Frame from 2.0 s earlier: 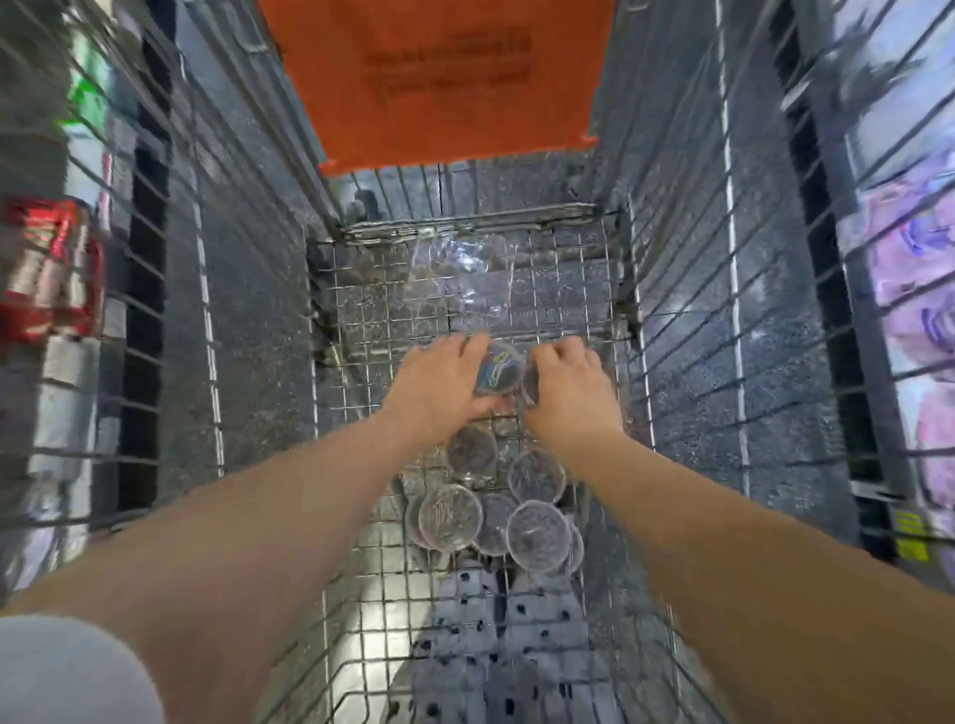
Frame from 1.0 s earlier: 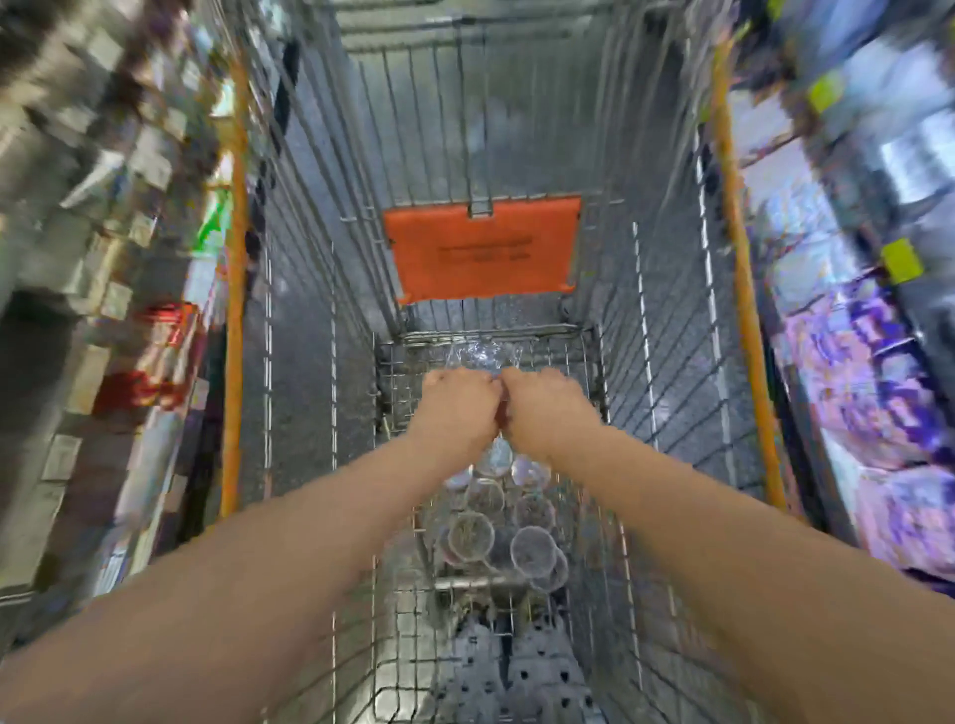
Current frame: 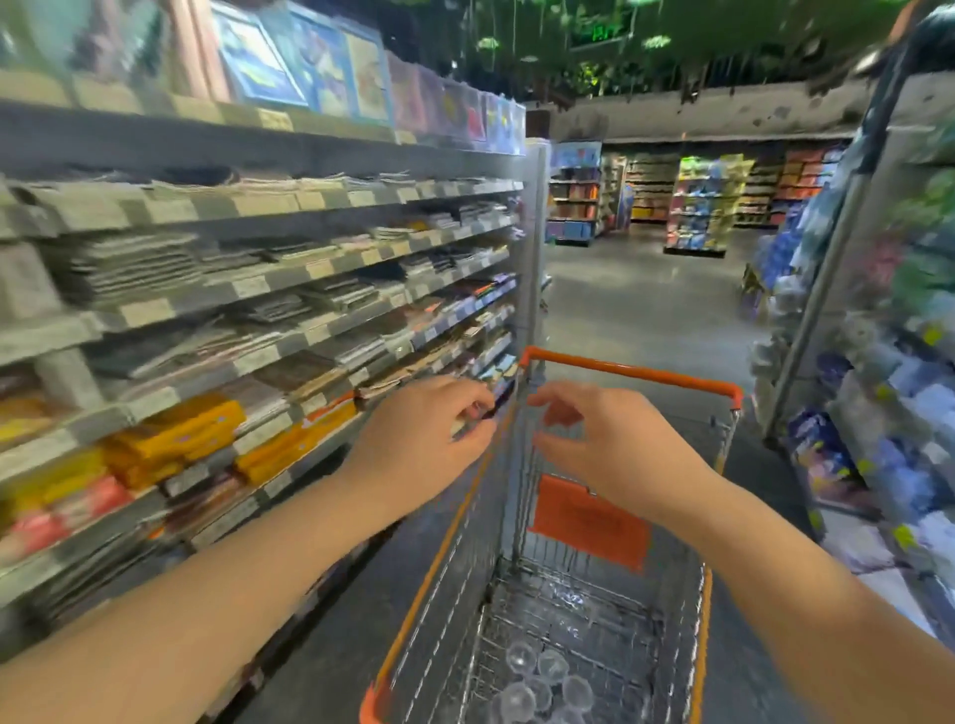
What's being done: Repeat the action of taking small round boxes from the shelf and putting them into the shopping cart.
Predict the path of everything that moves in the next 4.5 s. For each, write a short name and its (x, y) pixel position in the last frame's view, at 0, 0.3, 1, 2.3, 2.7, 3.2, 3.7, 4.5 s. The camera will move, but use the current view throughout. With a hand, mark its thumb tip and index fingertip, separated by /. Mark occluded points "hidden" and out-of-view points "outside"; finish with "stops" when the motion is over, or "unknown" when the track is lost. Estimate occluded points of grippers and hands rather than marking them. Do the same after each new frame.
left hand: (494, 411)/(500, 394) (95, 439)/(110, 403) unknown
right hand: (528, 427)/(516, 386) (243, 444)/(233, 395) unknown

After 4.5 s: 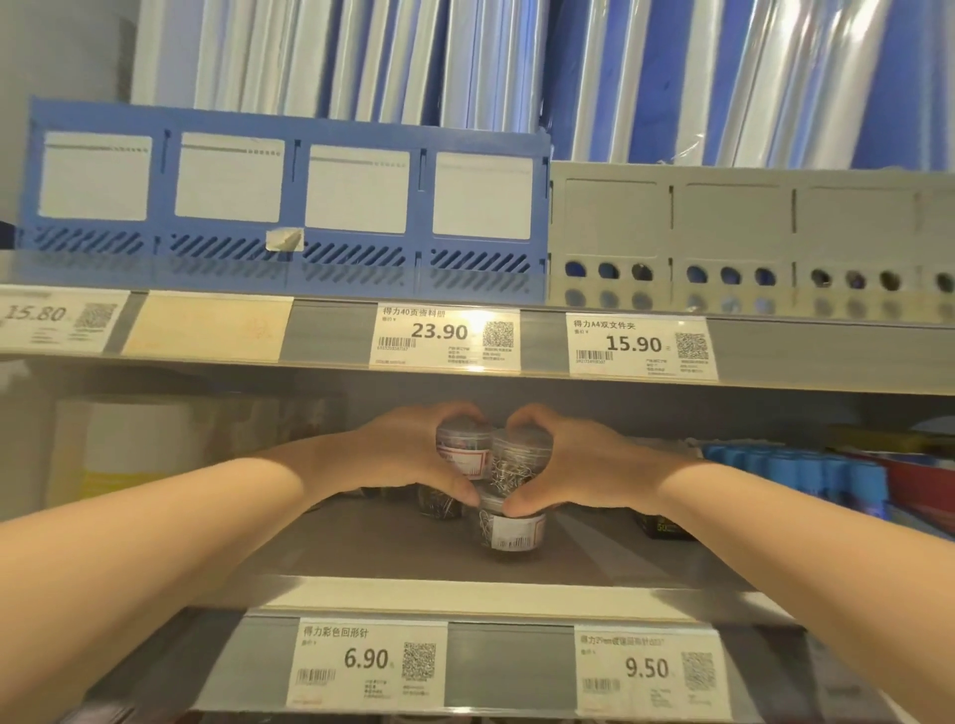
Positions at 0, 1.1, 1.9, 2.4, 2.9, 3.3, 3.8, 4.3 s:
small round box of pink and colored clips: (464, 449) (472, 484) (463, 477) outside hidden hidden hidden hidden
small round box of silver paper clips: (519, 460) (561, 485) (554, 478) outside hidden hidden hidden hidden
small round box with white label: (513, 524) (556, 576) (532, 569) stops
left hand: (476, 500)/(494, 423) (518, 542)/(471, 441) (513, 530)/(475, 440) unknown
right hand: (501, 501)/(495, 430) (519, 543)/(540, 440) (528, 534)/(540, 423) unknown

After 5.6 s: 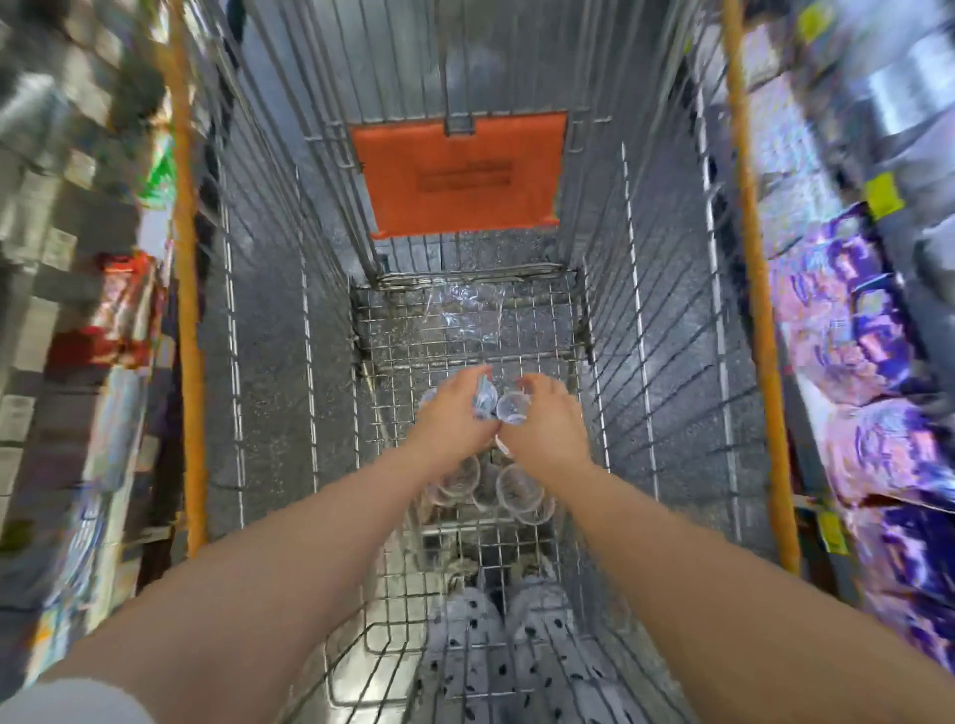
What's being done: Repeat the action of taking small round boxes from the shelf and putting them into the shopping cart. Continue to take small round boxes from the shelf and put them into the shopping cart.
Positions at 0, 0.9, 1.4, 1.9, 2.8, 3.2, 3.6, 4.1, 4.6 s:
small round box of pink and colored clips: (482, 399) (475, 424) stops
small round box of silver paper clips: (513, 408) (519, 433) stops

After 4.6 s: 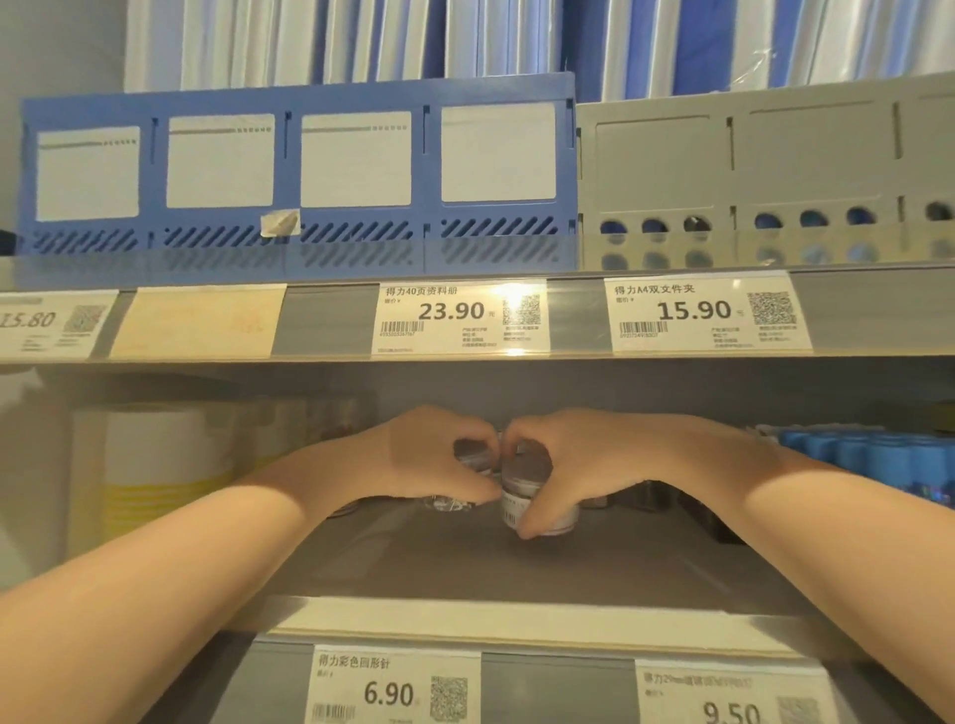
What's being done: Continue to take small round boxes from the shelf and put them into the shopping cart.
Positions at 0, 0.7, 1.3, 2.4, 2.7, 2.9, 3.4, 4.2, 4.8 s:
small round box with white label: (534, 496) outside hidden hidden hidden hidden hidden hidden hidden
small round clear box of metal clips: (466, 475) (668, 720) hidden hidden hidden hidden hidden hidden hidden
left hand: (504, 496)/(505, 474) outside/(774, 679) unknown
right hand: (510, 532)/(495, 461) outside/(726, 638) unknown

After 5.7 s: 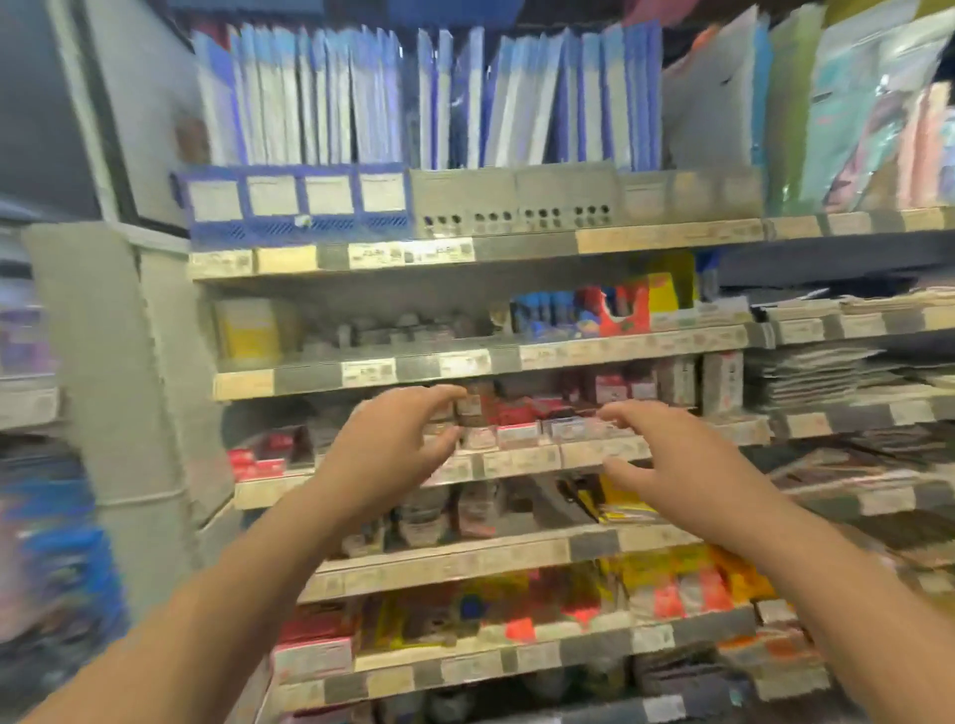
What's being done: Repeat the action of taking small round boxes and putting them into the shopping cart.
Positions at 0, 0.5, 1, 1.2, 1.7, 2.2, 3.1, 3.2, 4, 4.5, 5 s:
small round box with red logo label: hidden hidden (344, 326) (344, 326) (338, 333) (350, 332) (376, 318) (378, 313) (386, 416) (668, 544) hidden
small round box of multicolored clips: hidden hidden (367, 331) (367, 331) (369, 340) (371, 349) (412, 332) (415, 328) (443, 445) (786, 630) hidden
left hand: (463, 421)/(473, 379) (357, 341)/(358, 310) (351, 331)/(341, 289) (350, 344)/(347, 293) (344, 351)/(331, 316) (362, 351)/(351, 321) (383, 329)/(370, 308) (386, 321)/(372, 302) (394, 431)/(393, 392) (687, 587)/(676, 500) unknown
right hand: (596, 449)/(586, 395) (428, 345)/(423, 316) (380, 329)/(369, 307) (361, 334)/(338, 299) (335, 349)/(318, 329) (346, 343)/(343, 321) (388, 326)/(378, 307) (392, 320)/(383, 304) (396, 430)/(395, 389) (692, 599)/(691, 507) unknown

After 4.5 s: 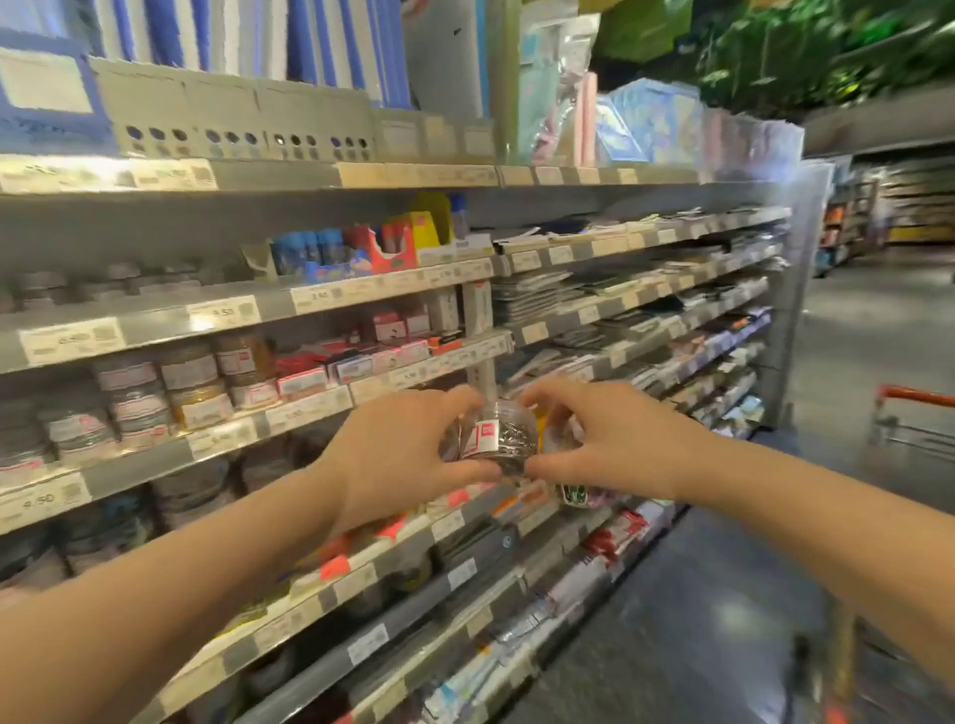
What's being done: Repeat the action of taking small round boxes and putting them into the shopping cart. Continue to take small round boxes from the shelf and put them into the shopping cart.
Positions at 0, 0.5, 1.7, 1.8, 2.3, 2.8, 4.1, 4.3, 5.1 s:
small round box with red logo label: (497, 434) outside outside outside outside outside hidden hidden hidden
small round box of multicolored clips: (575, 470) outside hidden hidden hidden outside hidden hidden hidden
left hand: (514, 461)/(496, 401) outside outside outside outside outside outside outside (287, 289)/(294, 279)
right hand: (520, 467)/(508, 403) outside outside outside outside outside outside outside (349, 308)/(335, 290)

